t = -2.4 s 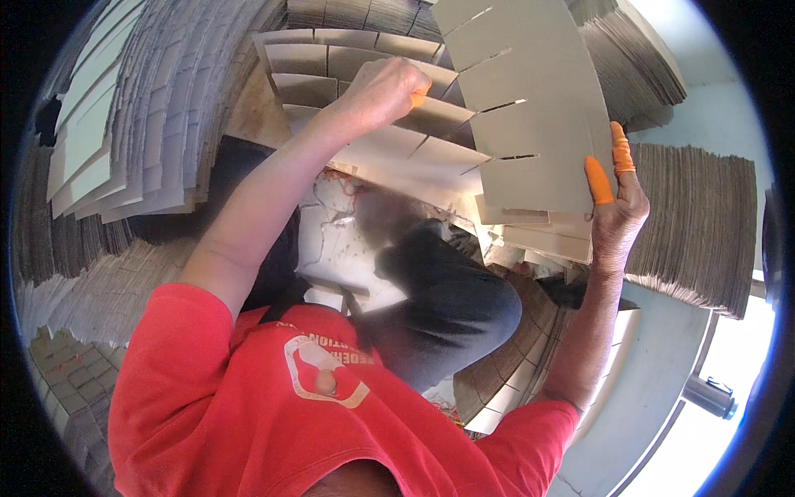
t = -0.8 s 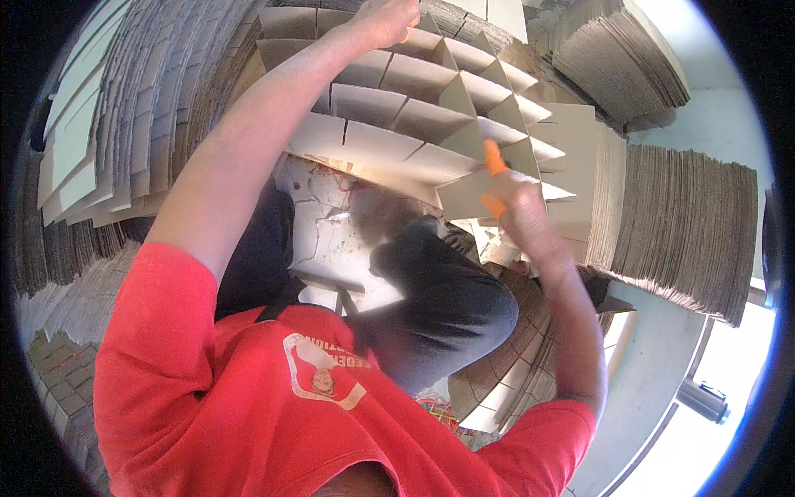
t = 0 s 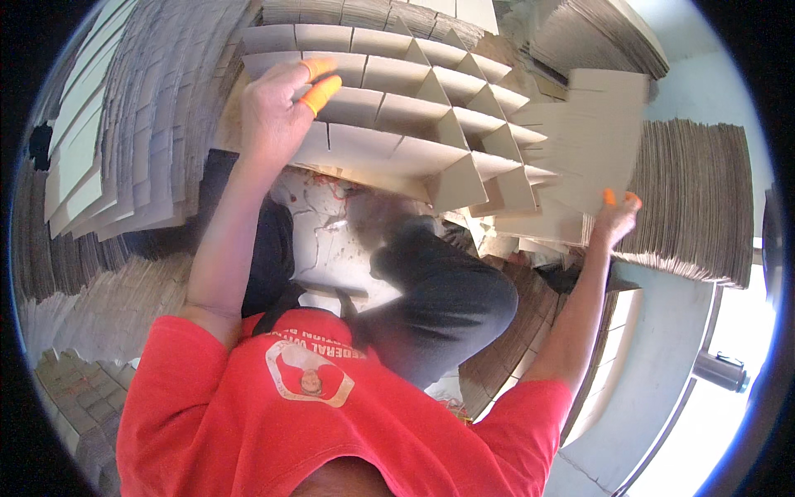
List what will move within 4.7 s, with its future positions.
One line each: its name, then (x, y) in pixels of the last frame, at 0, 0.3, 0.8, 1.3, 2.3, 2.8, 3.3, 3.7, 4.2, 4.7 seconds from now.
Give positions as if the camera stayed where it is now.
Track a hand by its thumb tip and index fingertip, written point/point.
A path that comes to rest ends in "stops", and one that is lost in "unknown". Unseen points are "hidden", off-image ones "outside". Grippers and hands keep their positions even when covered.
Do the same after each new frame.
cardboard divider grid: (397, 114) (366, 105) (331, 96) (331, 98) (390, 106) (390, 106) (296, 86) (296, 89) (290, 93) (345, 82)
short slotted cardboard sheet: (599, 143) (571, 78) (449, 61) (400, 86) (390, 126) (390, 126) hidden hidden hidden hidden
short slotted cardboard sheet: hidden hidden hidden (557, 161) (556, 161) (655, 131) (329, 53) (296, 52) (277, 68) (289, 98)
left hand: (340, 83)/(333, 66) (371, 148)/(369, 122) (367, 142)/(371, 135) (359, 143)/(373, 133) (346, 135)/(351, 97) (307, 126)/(304, 99) (314, 121)/(316, 114) (320, 120)/(319, 113) (323, 120)/(320, 114) (330, 113)/(325, 105)
right hand: (609, 192)/(625, 191) (631, 145)/(661, 117) (541, 106)/(564, 54) (459, 122)/(456, 69) (574, 192)/(594, 183) (642, 184)/(653, 193) (454, 47)/outside (413, 43)/outside (374, 66)/(366, 16) (347, 129)/(348, 110)

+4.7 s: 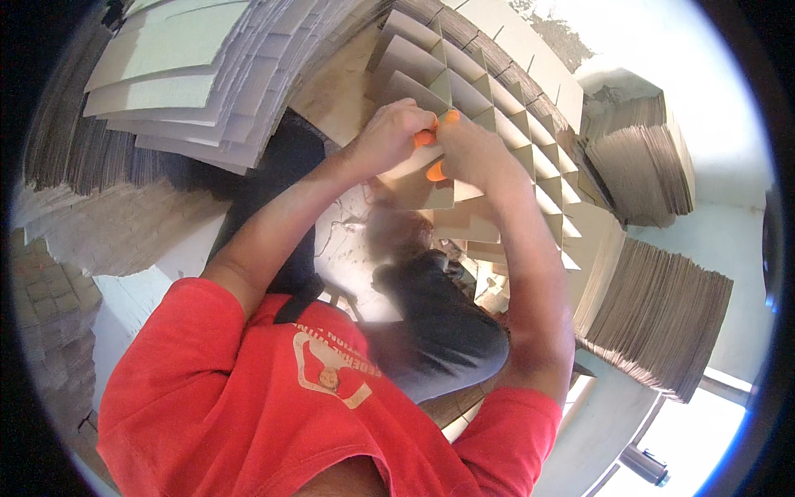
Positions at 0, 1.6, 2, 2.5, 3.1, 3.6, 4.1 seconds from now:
cardboard divider grid: (472, 130) outside outside outside hidden hidden hidden
short slotted cardboard sheet: (586, 255) (586, 255) (579, 278) (623, 280) (675, 187) (625, 147) (630, 160)
long slotted cardboard strip: hidden (508, 36) (508, 36) (508, 36) (494, 38) (497, 41) (489, 72)
left hand: (432, 141)/(432, 132) outside outside outside (516, 74)/(526, 69) (527, 62)/(535, 65) (523, 116)/(535, 113)
right hand: (441, 163)/(447, 146) (564, 286)/(581, 282) (572, 287)/(588, 283) (591, 290)/(589, 297) (627, 282)/(625, 282) (578, 217)/(576, 210) (574, 226)/(574, 219)

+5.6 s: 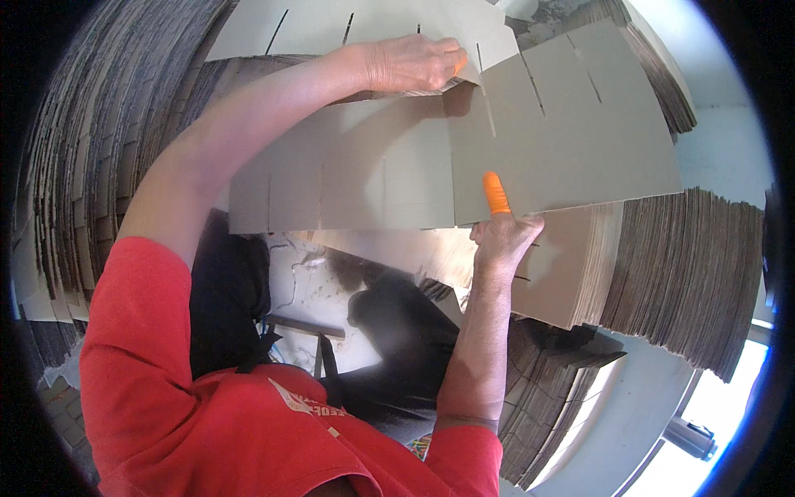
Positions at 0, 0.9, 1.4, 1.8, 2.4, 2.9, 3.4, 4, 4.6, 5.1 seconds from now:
short slotted cardboard sheet: (559, 137) (564, 151) (540, 134) (538, 135) (542, 138) (559, 154) (554, 149) (551, 142) (594, 154) (517, 179)
long slotted cardboard strip: (366, 27) (365, 164) (350, 162) (351, 162) (355, 176) hidden hidden hidden hidden hidden
long slotted cardboard strip: hidden (415, 20) (399, 18) (395, 13) (386, 40) (370, 147) (372, 163) (370, 159) hidden hidden
long slotted cardboard strip: hidden hidden hidden hidden hidden (404, 20) (401, 19) (384, 21) (385, 119) hidden
left hand: (434, 71)/(439, 65) (468, 126)/(464, 85) (404, 31)/(417, 16) (421, 16)/(426, 15) (452, 111)/(451, 106) (456, 243)/(463, 224) (399, 30)/(419, 13) (465, 26)/(469, 20) (498, 182)/(509, 169) (460, 73)/(470, 50)
right hand: (489, 212)/(491, 198) (524, 227)/(512, 212) (500, 216)/(487, 193) (493, 221)/(480, 202) (502, 224)/(492, 215) (534, 224)/(530, 206) (524, 222)/(518, 214) (517, 216)/(517, 196) (539, 212)/(608, 197) (513, 111)/(503, 94)

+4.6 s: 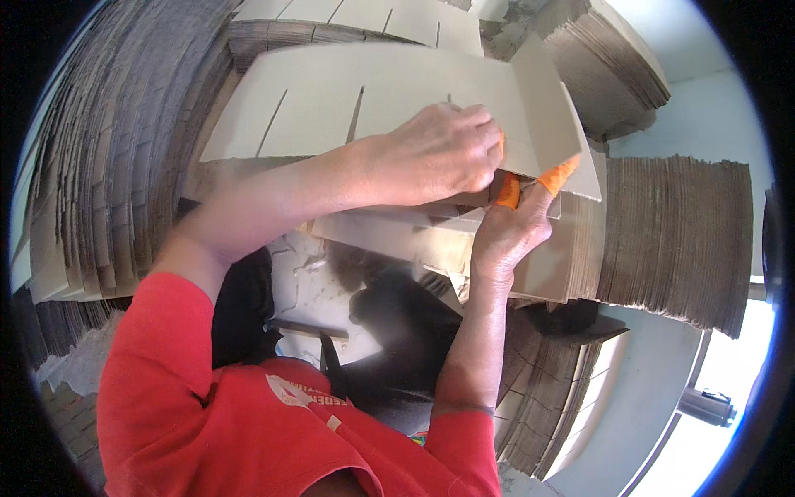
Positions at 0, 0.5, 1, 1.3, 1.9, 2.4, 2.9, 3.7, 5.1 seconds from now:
short slotted cardboard sheet: (553, 118) (491, 155) (475, 217) (475, 217) (475, 217) hidden hidden hidden hidden
cardboard divider grid: hidden (390, 163) (368, 179) (380, 174) (364, 181) (331, 168) (314, 166) (353, 160) (316, 166)
short slotted cardboard sheet: (544, 248) (544, 248) (544, 248) (545, 226) (612, 252) (472, 265) (457, 215) (415, 206) (426, 209)
short slotted cardboard sheet: hidden hidden hidden hidden hidden hidden hidden (540, 216) (524, 136)
left hand: (470, 152)/(478, 140) (425, 63)/(432, 44) (324, 138)/(327, 120) (321, 113)/(325, 114) (357, 205)/(359, 186) (357, 209)/(352, 203) (376, 214)/(369, 210) (376, 204)/(375, 197) (328, 201)/(328, 190)
right hand: (514, 180)/(573, 154) (484, 99)/(475, 85) (557, 228)/(590, 214) (550, 251)/(579, 240) (658, 241)/(696, 209) (587, 219)/(622, 152) (555, 206)/(582, 139) (449, 226)/(434, 189) (595, 223)/(652, 178)

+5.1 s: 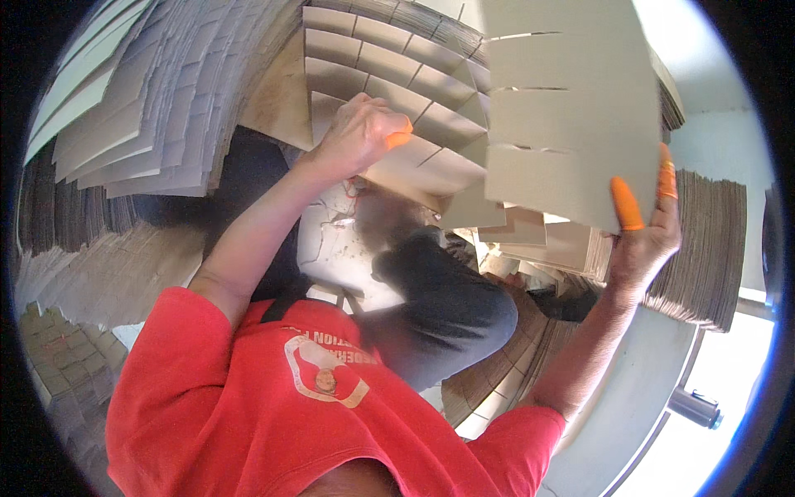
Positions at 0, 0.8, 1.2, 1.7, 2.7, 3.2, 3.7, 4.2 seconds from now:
cardboard divider grid: (404, 106) (375, 97) (370, 89) (366, 88) (443, 123) (443, 123) (359, 85) (351, 88)
short slotted cardboard sheet: (571, 112) (491, 91) (481, 91) (482, 91) (433, 142) (433, 142) hidden hidden
short slotted cardboard sheet: hidden hidden hidden hidden (572, 190) (611, 180) (476, 70) (428, 59)
left hand: (404, 139)/(406, 130) (400, 134)/(410, 133) (398, 136)/(408, 134) (399, 138)/(408, 135) (406, 149)/(431, 111) (372, 119)/(378, 80) (362, 115)/(364, 109) (368, 114)/(366, 108)
right hand: (618, 179)/(658, 153) (540, 145)/(569, 93) (534, 154)/(567, 101) (531, 156)/(563, 102) (580, 215)/(603, 205) (613, 236)/(626, 242) (545, 119)/(585, 73) (491, 90)/(503, 37)

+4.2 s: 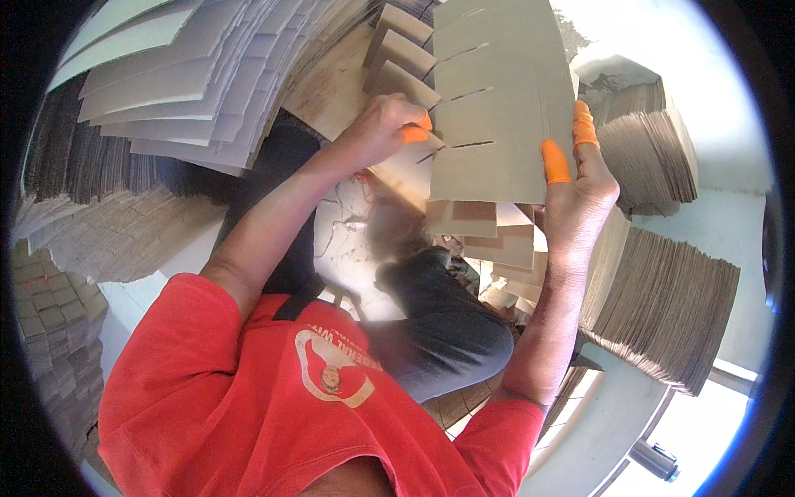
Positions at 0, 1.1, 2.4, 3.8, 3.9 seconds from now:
cardboard divider grid: (416, 106) (467, 130) hidden outside outside
short slotted cardboard sheet: (499, 102) (430, 124) hidden hidden hidden
short slotted cardboard sheet: hidden (570, 261) (570, 261) (574, 253) (579, 247)
left hand: (423, 134)/(422, 128) (422, 129)/(445, 111) (697, 93)/(667, 54) outside outside
right hand: (550, 150)/(576, 107) (490, 157)/(515, 139) (590, 257)/(627, 274) (585, 270)/(592, 276) (591, 265)/(596, 273)

